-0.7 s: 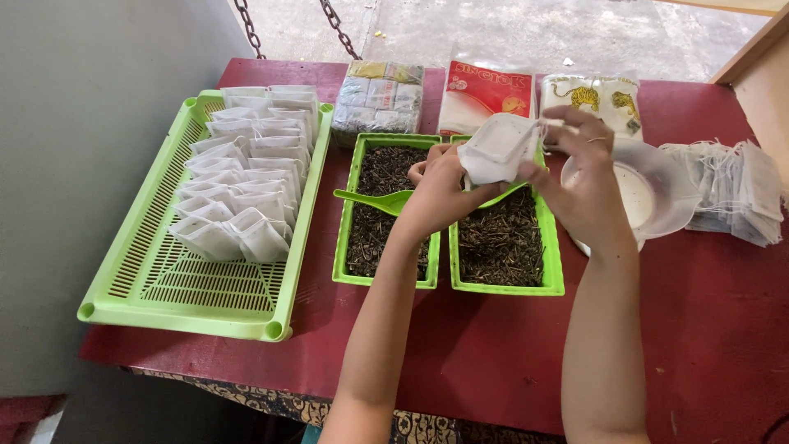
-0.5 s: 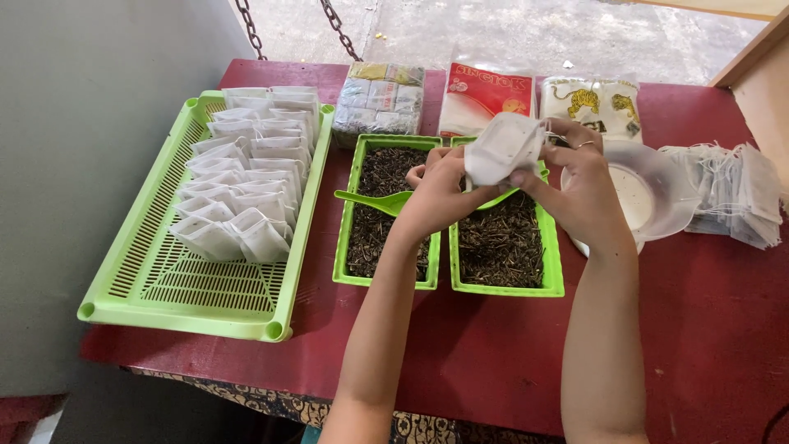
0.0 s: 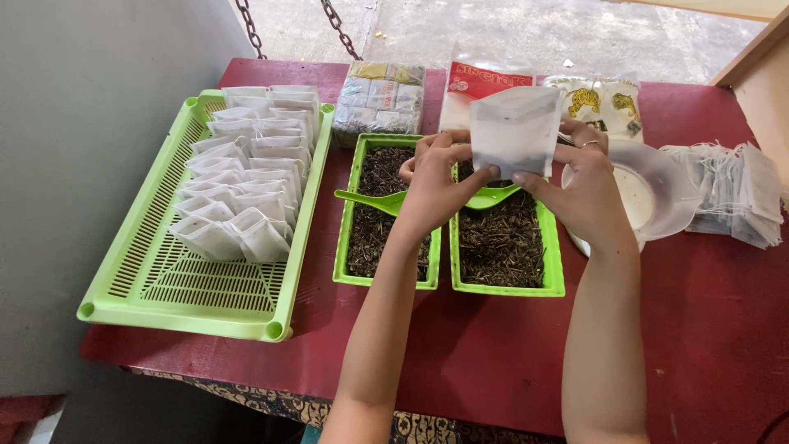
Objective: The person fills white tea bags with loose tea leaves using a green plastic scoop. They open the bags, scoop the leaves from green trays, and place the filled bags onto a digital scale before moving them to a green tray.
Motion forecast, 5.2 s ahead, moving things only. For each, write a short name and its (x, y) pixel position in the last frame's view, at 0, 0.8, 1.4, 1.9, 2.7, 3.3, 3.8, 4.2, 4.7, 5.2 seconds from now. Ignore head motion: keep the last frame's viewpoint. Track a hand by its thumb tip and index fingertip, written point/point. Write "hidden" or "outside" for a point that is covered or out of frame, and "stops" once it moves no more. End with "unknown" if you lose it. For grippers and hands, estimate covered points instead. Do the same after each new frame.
white tea bag: (514, 133) (512, 148) (520, 151) (527, 150) (505, 162) (498, 158) (497, 155) (554, 152) (650, 162) (647, 166)
left hand: (494, 170)/(492, 160) (499, 167)/(499, 153) (504, 160)/(503, 149) (506, 170)/(507, 155) (474, 167)/(470, 168) (463, 164)/(461, 163) (466, 159)/(462, 159) (519, 153)/(514, 151) (616, 153)/(614, 152) (613, 156)/(612, 155)
right hand: (515, 182)/(524, 156) (518, 167)/(519, 150) (520, 165)/(524, 146) (513, 163)/(514, 150) (519, 178)/(522, 160) (524, 170)/(527, 164) (527, 160)/(531, 155) (581, 160)/(587, 159) (687, 175)/(693, 174) (669, 183)/(673, 179)

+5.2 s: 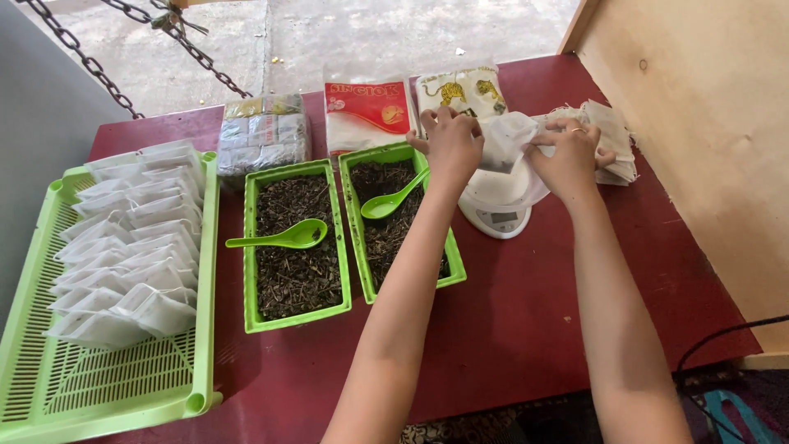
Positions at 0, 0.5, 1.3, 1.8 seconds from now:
left hand: (477, 139)/(476, 139) (464, 141)/(463, 138) (464, 141)/(460, 140) (478, 135)/(471, 129)
right hand: (525, 153)/(529, 148) (533, 150)/(533, 145) (549, 147)/(548, 140) (533, 131)/(533, 122)

